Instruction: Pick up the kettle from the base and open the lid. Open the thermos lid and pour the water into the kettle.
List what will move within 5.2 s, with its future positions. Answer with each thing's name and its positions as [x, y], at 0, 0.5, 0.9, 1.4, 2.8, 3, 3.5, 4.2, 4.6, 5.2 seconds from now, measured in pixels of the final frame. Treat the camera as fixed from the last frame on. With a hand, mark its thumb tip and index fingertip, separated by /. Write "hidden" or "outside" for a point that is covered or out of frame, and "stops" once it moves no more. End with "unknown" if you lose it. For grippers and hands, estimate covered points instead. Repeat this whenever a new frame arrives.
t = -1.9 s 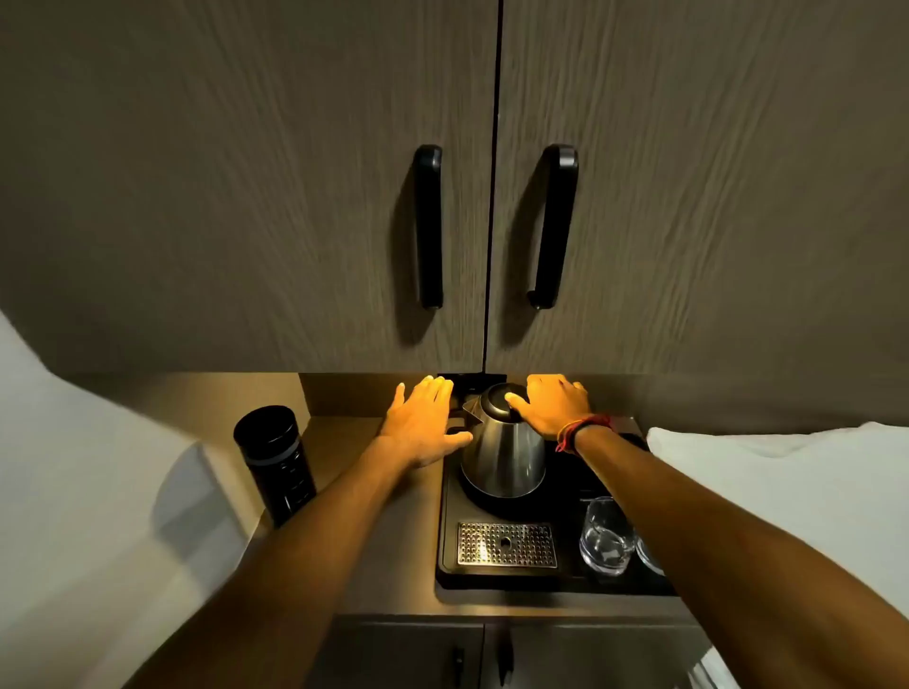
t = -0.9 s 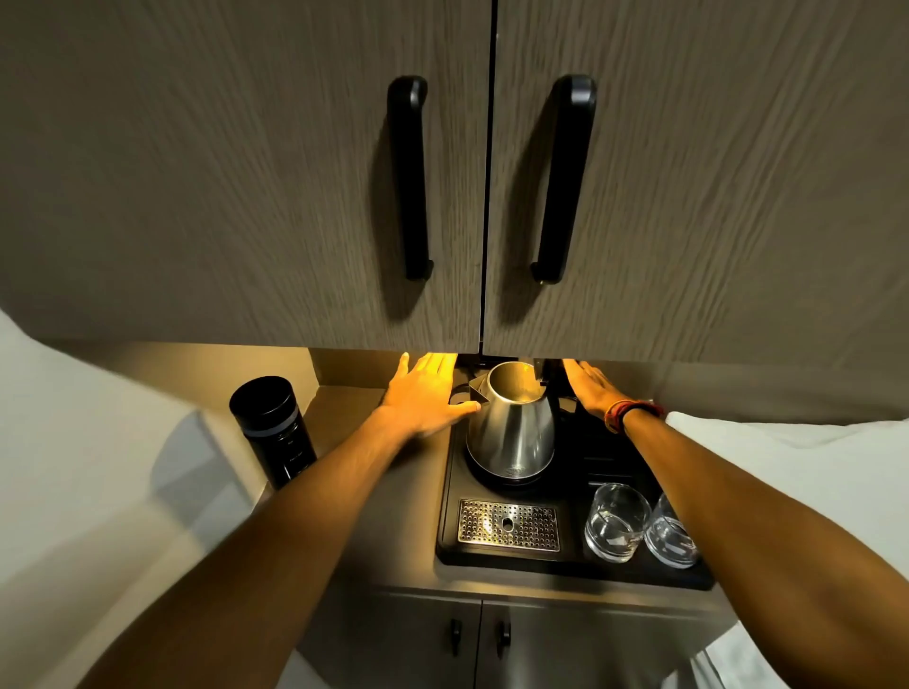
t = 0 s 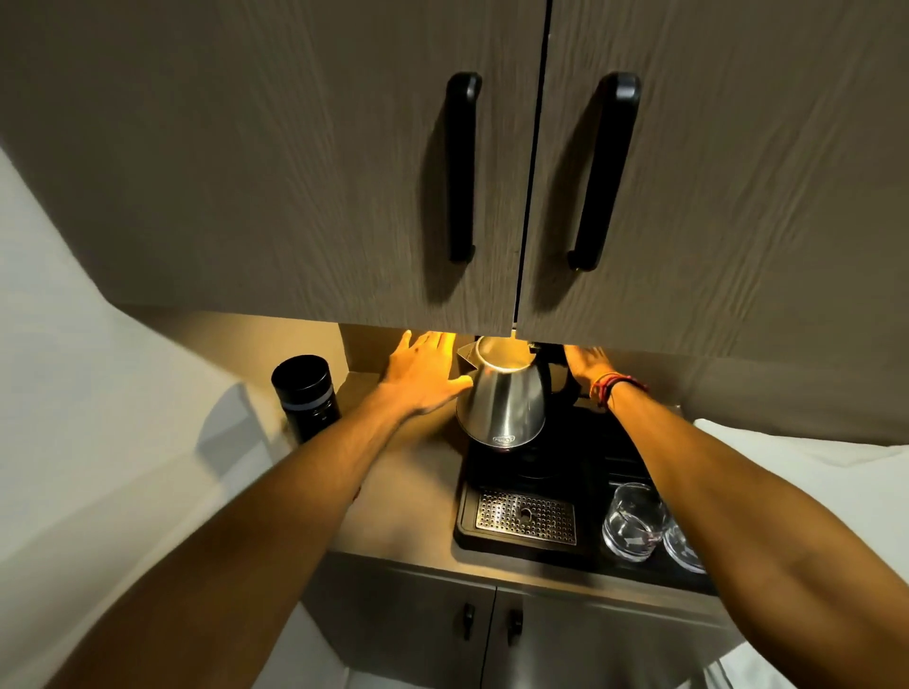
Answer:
stainless steel electric kettle: [506, 398] [411, 424] [394, 435] stops
black thermos bottle: [313, 412] [313, 412] [313, 412] [313, 412] [313, 412] [313, 412] [313, 412] [312, 442] [297, 441] [288, 433]
round black thermos lid: [301, 378] [301, 378] [306, 376] [311, 373] [407, 513] [410, 519] [395, 518] stops
left hand: [469, 376]/[445, 331] [378, 372]/[358, 327] [346, 375]/[325, 334] [323, 387]/[309, 353] [410, 534]/[402, 483] [413, 539]/[404, 483] [330, 413]/[265, 387] [356, 435]/[319, 403] [355, 440]/[321, 396] [347, 443]/[319, 395]
right hand: [566, 351]/[557, 362] [448, 364]/[448, 360] [427, 378]/[422, 375] [432, 392]/[426, 361] [433, 384]/[432, 357] [433, 383]/[432, 356] [429, 381]/[432, 355] stops

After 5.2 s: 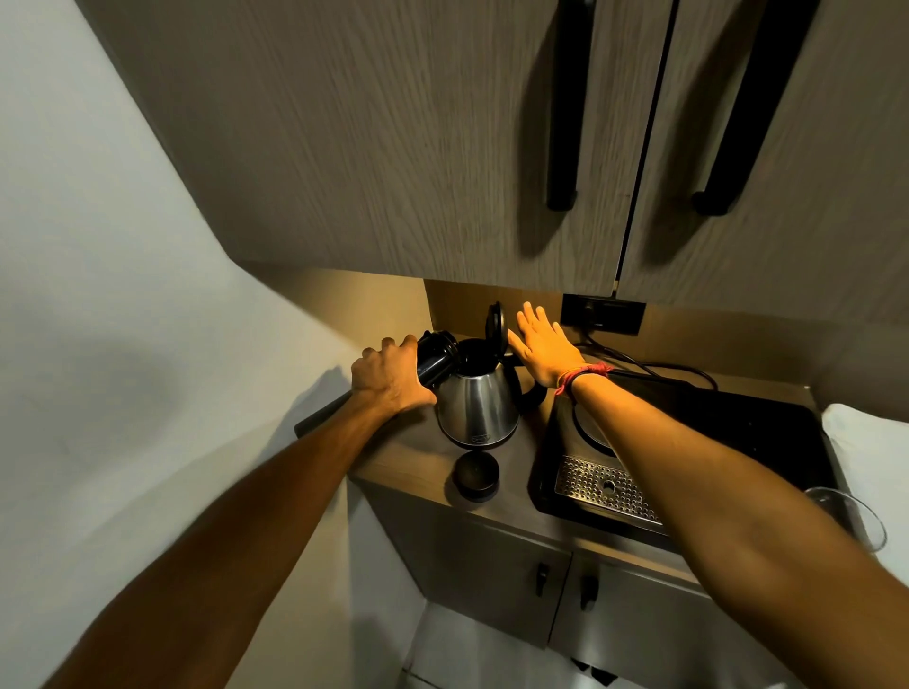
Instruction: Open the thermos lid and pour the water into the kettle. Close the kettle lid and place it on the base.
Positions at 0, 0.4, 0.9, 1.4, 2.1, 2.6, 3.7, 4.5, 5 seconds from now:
black thermos bottle: [379, 385] [376, 382] [380, 384] [410, 392] [405, 402] [400, 389] stops
round black thermos lid: [476, 475] [476, 475] [476, 475] [476, 475] [476, 475] [476, 475] [461, 465] [382, 335] [387, 339]
left hand: [432, 399]/[407, 351] [429, 394]/[403, 346] [432, 395]/[408, 348] [441, 385]/[412, 353] [434, 371]/[376, 341] [471, 398]/[456, 346] [427, 482]/[424, 439] [393, 435]/[375, 414] [497, 384]/[481, 351]
right hand: [513, 336]/[522, 314] [512, 337]/[523, 315] [513, 337]/[522, 316] [517, 341]/[523, 318] [490, 335]/[495, 322] [480, 357]/[482, 329] [454, 491]/[447, 439] [369, 367]/[360, 321] [508, 365]/[511, 335]

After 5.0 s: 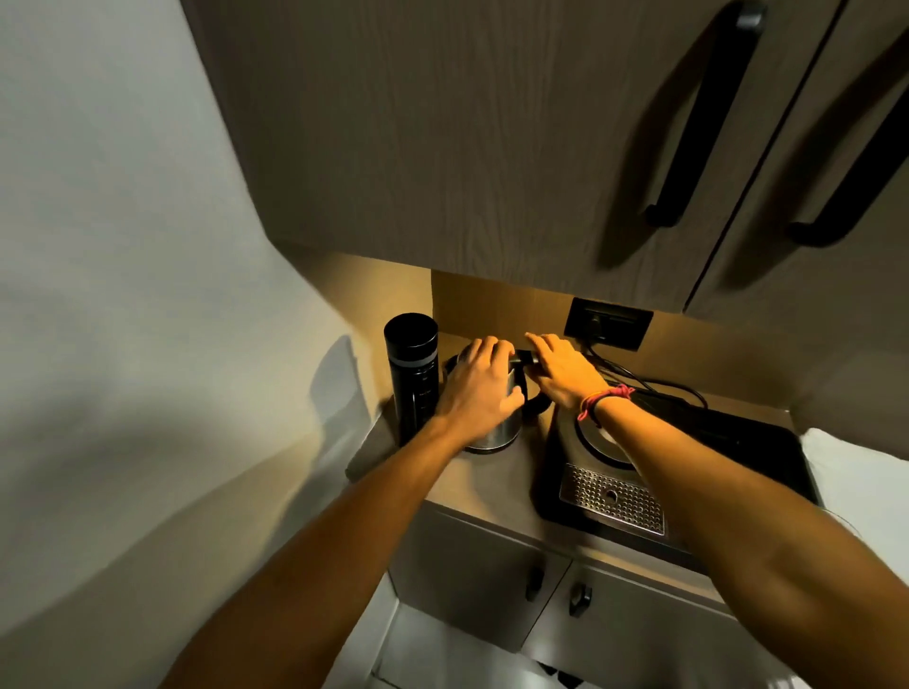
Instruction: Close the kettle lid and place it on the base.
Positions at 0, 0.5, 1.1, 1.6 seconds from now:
stainless steel electric kettle: [493, 405] [498, 404] [601, 384] [652, 408]
left hand: [518, 389]/[504, 354] [518, 398]/[475, 338] [633, 381]/[590, 346] [692, 409]/[647, 354]
right hand: [526, 370]/[529, 341] [541, 371]/[540, 357] [659, 354]/[659, 364] [717, 387]/[718, 373]

